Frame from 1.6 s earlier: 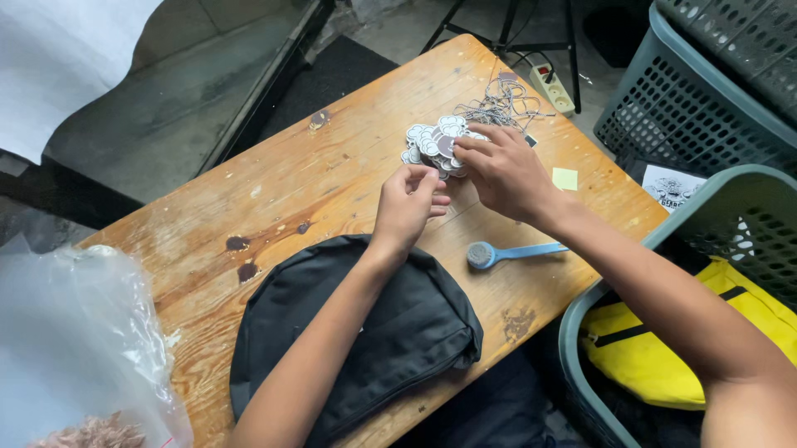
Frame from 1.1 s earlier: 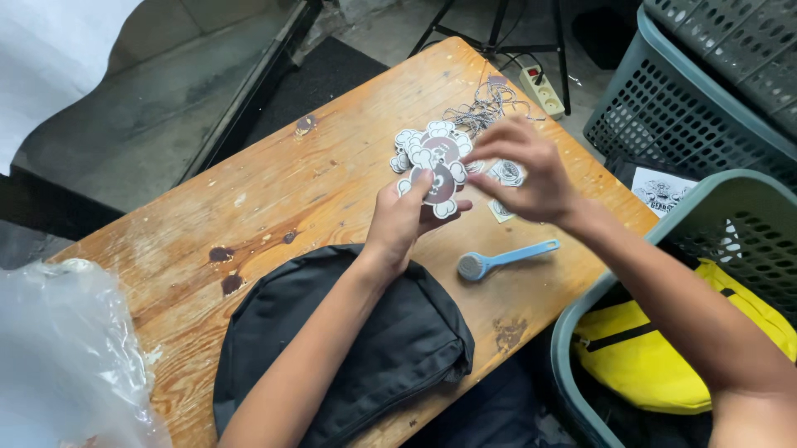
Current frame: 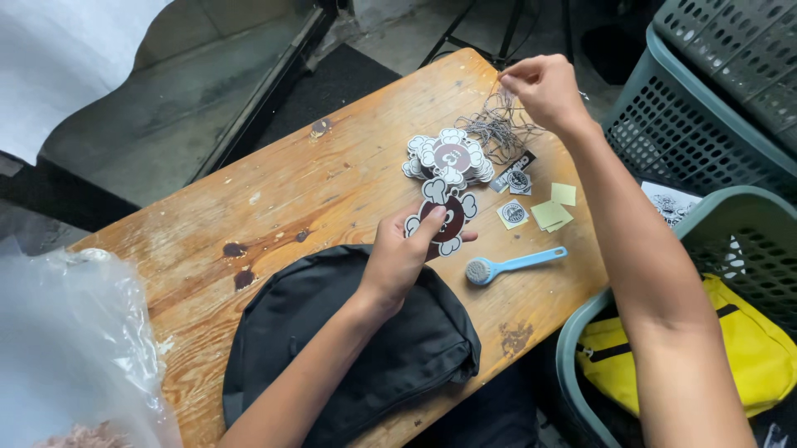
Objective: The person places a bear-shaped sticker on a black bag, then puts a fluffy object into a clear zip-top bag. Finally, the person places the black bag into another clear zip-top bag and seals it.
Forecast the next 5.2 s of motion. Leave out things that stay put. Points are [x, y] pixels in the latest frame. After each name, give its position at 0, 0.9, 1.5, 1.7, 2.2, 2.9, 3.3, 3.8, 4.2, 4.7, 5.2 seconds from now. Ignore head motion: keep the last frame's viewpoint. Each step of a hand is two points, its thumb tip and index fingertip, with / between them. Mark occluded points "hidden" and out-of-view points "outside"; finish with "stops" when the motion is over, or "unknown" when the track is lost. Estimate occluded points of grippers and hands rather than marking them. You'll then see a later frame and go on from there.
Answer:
black zip bag with white label: [352, 345] [352, 345] [352, 345] [352, 345] [352, 345] [352, 345] [352, 345] [352, 345] [352, 345] [352, 345] [333, 348]
brown and white bear-shaped tag: [441, 218] outside outside [291, 441] [306, 432] [307, 437] [312, 419] [310, 418] [304, 418] [288, 386] [263, 404]
thin gray tag string: [498, 95] [270, 412] [292, 422] [306, 416] [316, 415] [314, 428] [336, 423] [321, 397] [327, 383] [306, 342] [237, 384]
left hand: [445, 207]/[457, 212] outside outside/[276, 432] outside/[286, 423] outside/[294, 420] outside/[302, 425] [310, 438]/[302, 412] [295, 439]/[306, 407] [298, 435]/[301, 405] [294, 411]/[278, 372] outside
right hand: [501, 79]/[499, 79] [273, 405]/[266, 388] [300, 425]/[298, 429] [315, 410]/[313, 419] [320, 410]/[331, 418] [317, 426]/[322, 430] [325, 416]/[333, 389] [327, 415]/[309, 391] [334, 378]/[322, 383] [317, 334]/[300, 333] [239, 378]/[236, 373]

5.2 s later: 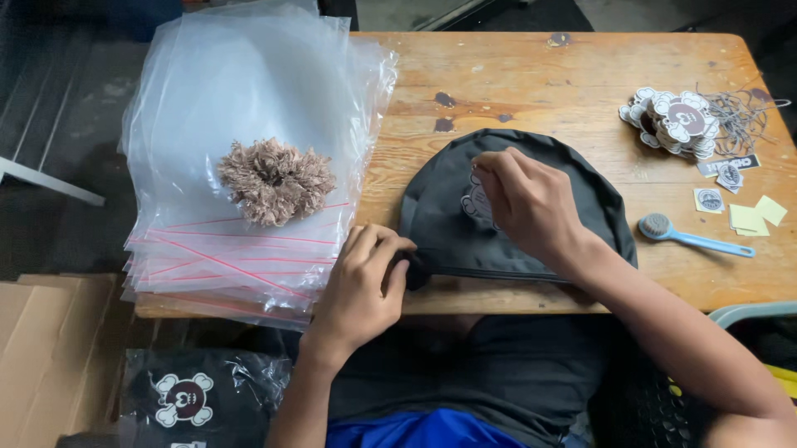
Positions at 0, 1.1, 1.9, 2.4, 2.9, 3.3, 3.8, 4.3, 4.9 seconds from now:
brown and white bear-shaped tag: [483, 199] [430, 222] [428, 222] [432, 221] [433, 222] [431, 227] [428, 225] stops
left hand: [407, 261]/[416, 250] [416, 253]/[404, 255] [416, 230]/[404, 239] [424, 254]/[412, 228] [413, 250]/[411, 254] [416, 246]/[409, 253] [418, 246]/[412, 250] [421, 246]/[412, 253] [409, 267]/[405, 274]
right hand: [483, 166]/[476, 164] [428, 261]/[431, 257] [430, 261]/[428, 257] [434, 267]/[432, 257] [431, 259]/[433, 255] [433, 258]/[433, 255] [433, 254]/[437, 260] [438, 259]/[436, 263] [432, 250]/[419, 254]

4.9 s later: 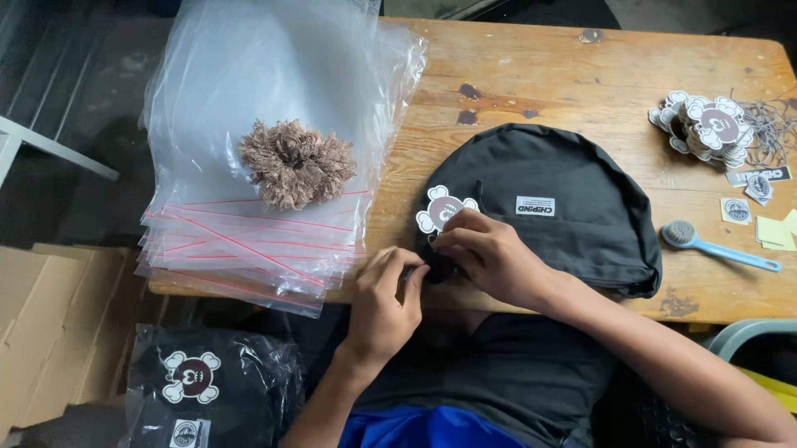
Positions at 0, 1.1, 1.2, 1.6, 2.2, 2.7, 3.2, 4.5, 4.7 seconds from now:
right hand: [448, 246]/[436, 249] [447, 262]/[437, 256] [447, 263]/[439, 256] [442, 265]/[439, 261] [460, 236]/[454, 229] [455, 246]/[450, 242] [443, 259]/[444, 260] [448, 267]/[433, 257] [444, 267]/[436, 258]

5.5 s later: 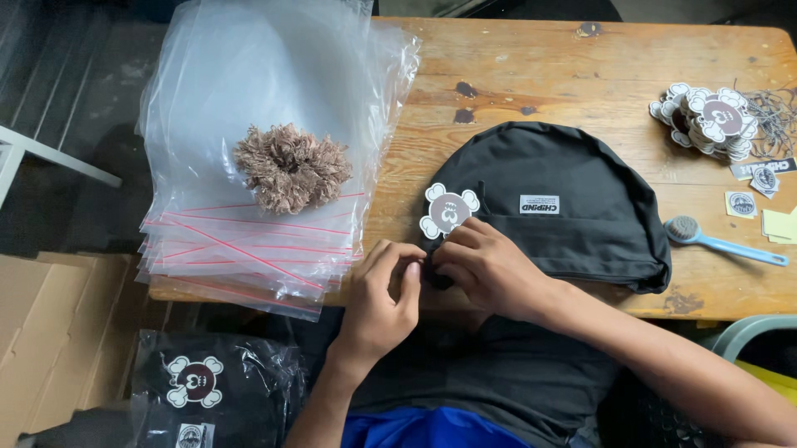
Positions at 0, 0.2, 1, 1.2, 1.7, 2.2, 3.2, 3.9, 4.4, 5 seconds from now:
black zip bag with white label: [544, 208] [543, 207] [551, 205] [551, 205] [552, 206] [555, 205] stops
brown and white bear-shaped tag: [450, 212] [448, 211] [452, 215] [452, 217] [451, 218] [449, 218] [457, 220] [463, 220] [467, 225] [470, 228]
left hand: [415, 258]/[426, 258] [413, 276]/[431, 262] [435, 277]/[436, 274] [435, 275]/[435, 271] [442, 258]/[441, 247] [448, 245]/[442, 249] [459, 237]/[457, 239] [458, 243]/[462, 239] [464, 246]/[465, 247] [460, 248]/[464, 247]
right hand: [438, 266]/[438, 266] [441, 259]/[443, 264] [449, 282]/[459, 280] [445, 284]/[454, 271] [467, 271]/[465, 270] [471, 263]/[471, 261] [476, 248]/[471, 240] [472, 244]/[466, 235] [474, 244]/[468, 240] [476, 247]/[467, 243]

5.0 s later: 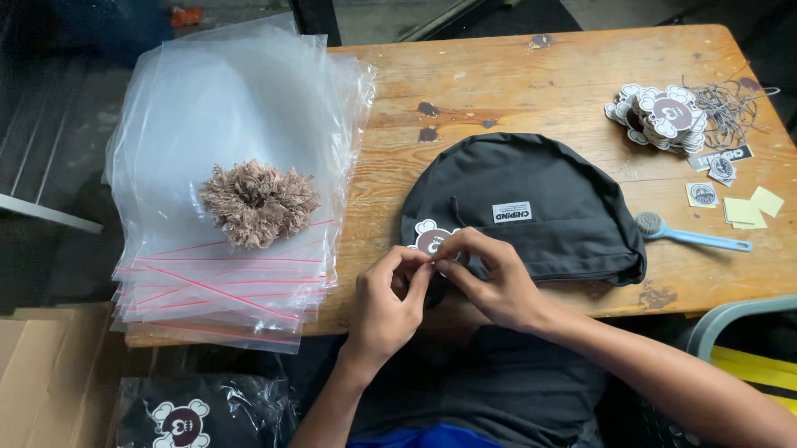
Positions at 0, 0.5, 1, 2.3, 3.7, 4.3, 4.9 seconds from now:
left hand: [427, 265]/[431, 264] [431, 268]/[434, 265] [430, 265]/[440, 262] [429, 275]/[433, 280] [427, 275]/[428, 279] [426, 273]/[431, 282] [431, 273]/[435, 282]
right hand: [442, 263]/[433, 260] [441, 270]/[442, 275] [443, 263]/[441, 272] [441, 285]/[440, 285] [441, 273]/[435, 276] [439, 272]/[437, 271] [444, 270]/[445, 271]

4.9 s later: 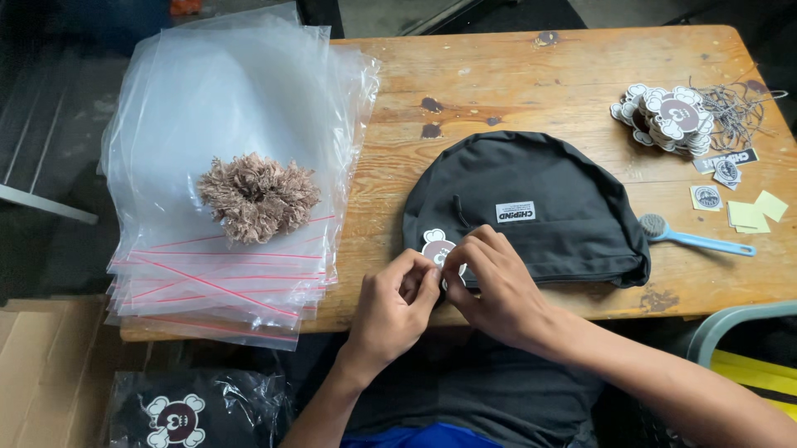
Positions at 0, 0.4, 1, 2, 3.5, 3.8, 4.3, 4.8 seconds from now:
black zip bag with white label: [524, 213] [524, 213] [524, 213] [518, 217] [729, 261] [785, 307] [759, 310] [759, 310]
brown and white bear-shaped tag: [442, 256] [445, 257] [444, 257] [431, 235] [649, 167] [742, 203] [730, 208] hidden
thin gray tag string: hidden hidden [437, 274] [422, 273] [607, 164] [703, 185] [688, 190] hidden
left hand: [434, 272]/[438, 281] [430, 266]/[436, 278] [419, 269]/[423, 278] [424, 305]/[406, 260] [596, 167]/[582, 149] [687, 190]/[677, 171] [519, 241]/[517, 209] [224, 289]/[224, 269]
right hand: [447, 270]/[448, 271] [445, 272]/[446, 270] [449, 265]/[454, 267] [460, 236]/[452, 207] outside outside outside [303, 254]/[283, 219]

